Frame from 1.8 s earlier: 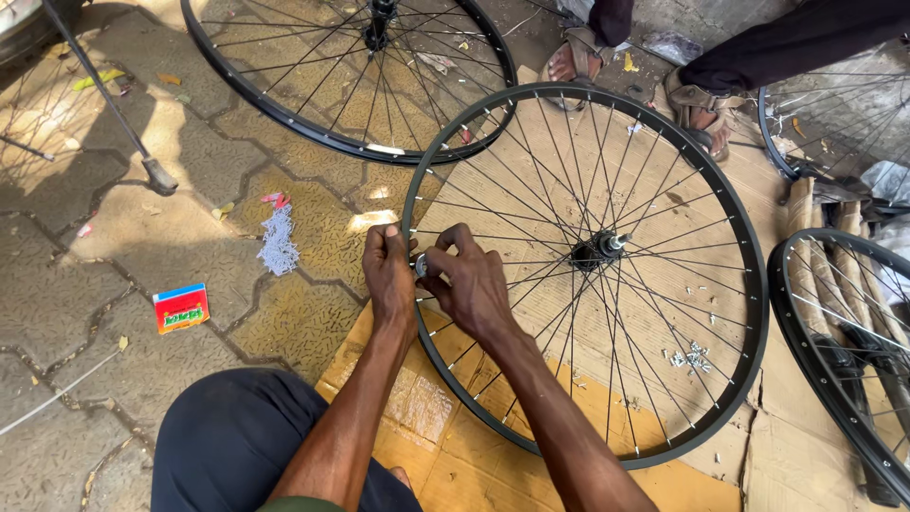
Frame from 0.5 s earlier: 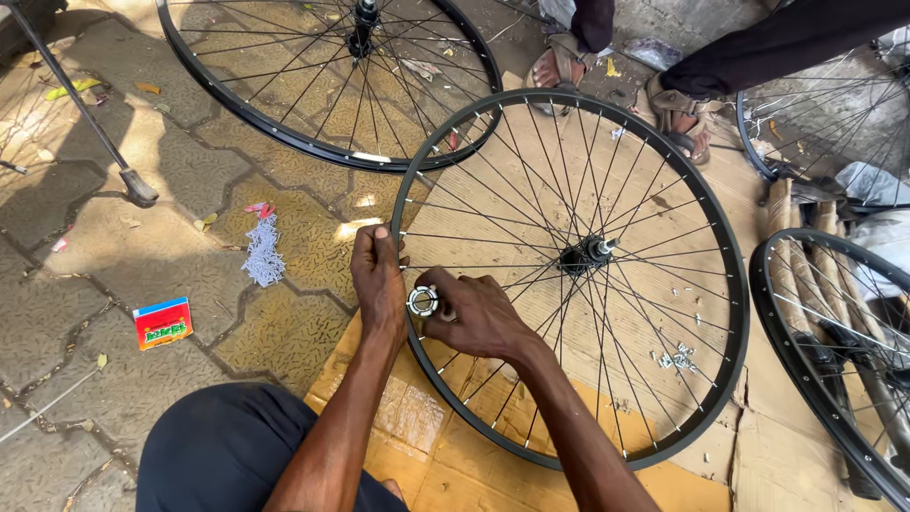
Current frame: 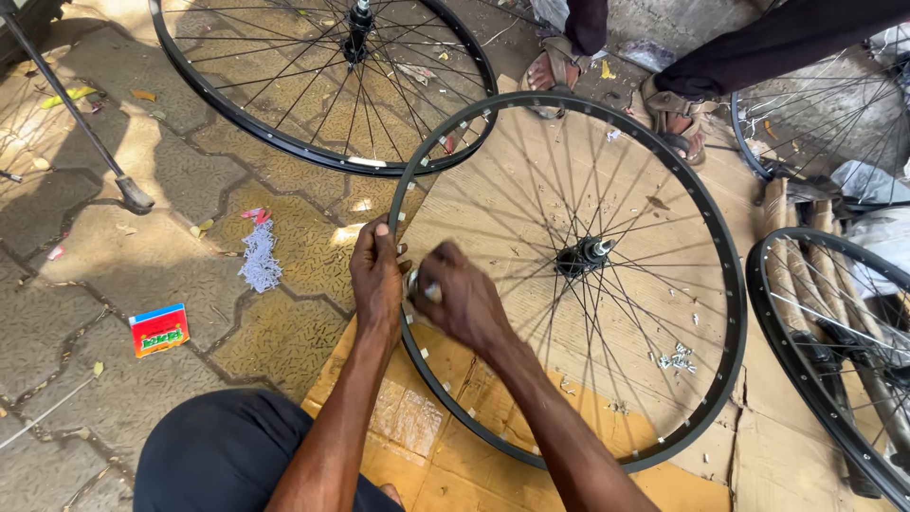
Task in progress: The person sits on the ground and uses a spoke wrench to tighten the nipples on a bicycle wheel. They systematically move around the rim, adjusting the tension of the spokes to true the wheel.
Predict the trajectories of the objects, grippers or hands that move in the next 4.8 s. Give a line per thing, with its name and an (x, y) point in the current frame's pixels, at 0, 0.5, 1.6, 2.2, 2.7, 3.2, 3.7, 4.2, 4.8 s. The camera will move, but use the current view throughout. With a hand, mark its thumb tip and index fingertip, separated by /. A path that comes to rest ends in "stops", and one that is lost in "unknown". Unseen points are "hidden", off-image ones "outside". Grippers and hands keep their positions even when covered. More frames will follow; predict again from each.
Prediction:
round silver spoke wrench: (424, 287) (410, 255) (418, 290) (417, 285) (446, 300) (424, 314) (431, 255) (408, 273) (432, 296)
right hand: (415, 298)/(429, 287) (409, 245)/(422, 262) (402, 291)/(417, 291) (415, 312)/(421, 284) (437, 322)/(437, 289) (423, 335)/(441, 328) (424, 272)/(434, 238) (403, 255)/(417, 268) (423, 305)/(422, 285)

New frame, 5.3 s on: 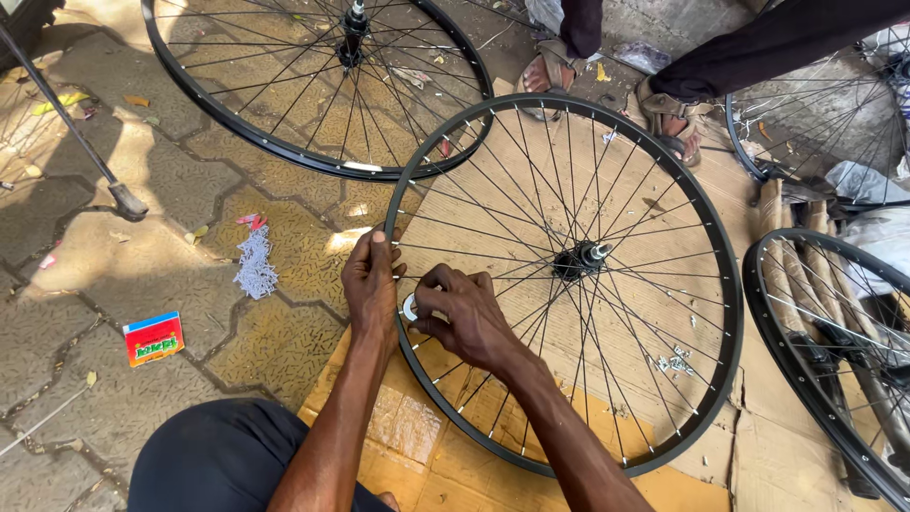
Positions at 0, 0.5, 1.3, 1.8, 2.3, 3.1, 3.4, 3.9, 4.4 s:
round silver spoke wrench: (415, 307) (422, 268) (411, 276) (431, 311) (411, 313) (405, 249) (421, 256) (410, 274) (438, 302)
right hand: (416, 325)/(425, 318) (420, 282)/(422, 257) (407, 286)/(422, 284) (423, 318)/(429, 305) (420, 323)/(425, 322) (403, 266)/(412, 258) (417, 273)/(424, 242) (402, 278)/(414, 288) (427, 322)/(425, 289)

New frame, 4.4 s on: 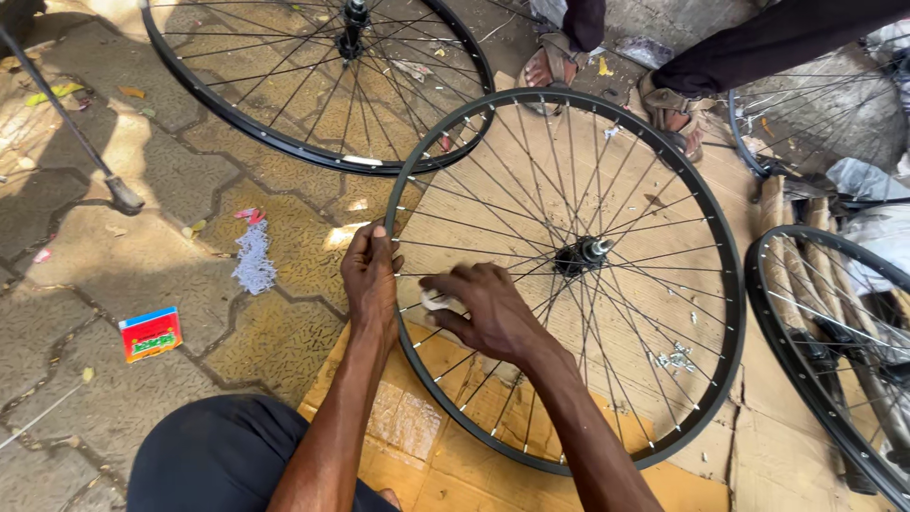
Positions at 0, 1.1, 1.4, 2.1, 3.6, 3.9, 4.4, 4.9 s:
round silver spoke wrench: (438, 299) (408, 252) (408, 256) (431, 280) (420, 286) (412, 287) (436, 274) (422, 322)
right hand: (427, 319)/(425, 285) (405, 272)/(420, 252) (399, 274)/(408, 253) (424, 297)/(424, 263) (411, 302)/(423, 294) (408, 272)/(419, 283) (430, 289)/(443, 280) (411, 313)/(429, 320)

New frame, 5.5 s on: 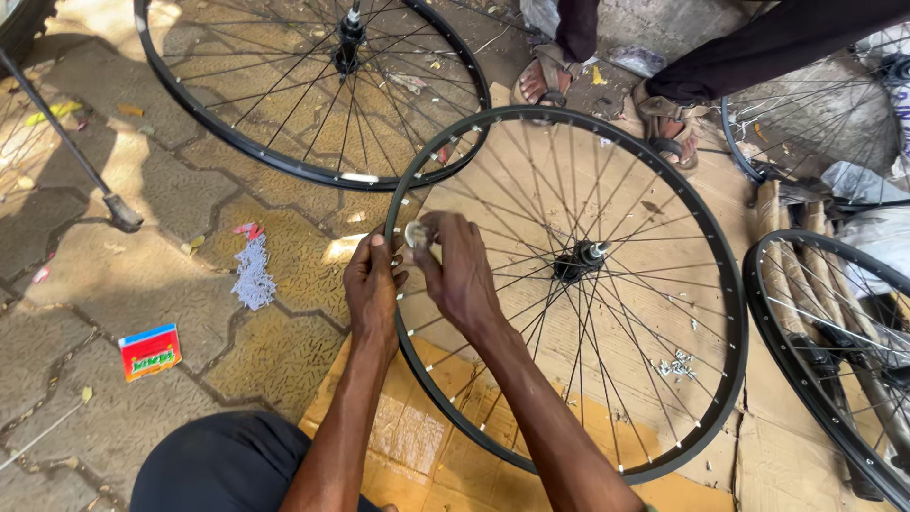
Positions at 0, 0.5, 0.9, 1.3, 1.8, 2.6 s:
round silver spoke wrench: (417, 235) (411, 259) (434, 258) (410, 287) (442, 306) (444, 305)
right hand: (412, 247)/(425, 226) (402, 271)/(420, 269) (425, 274)/(435, 242) (407, 289)/(420, 296) (442, 326)/(441, 292) (442, 323)/(448, 302)

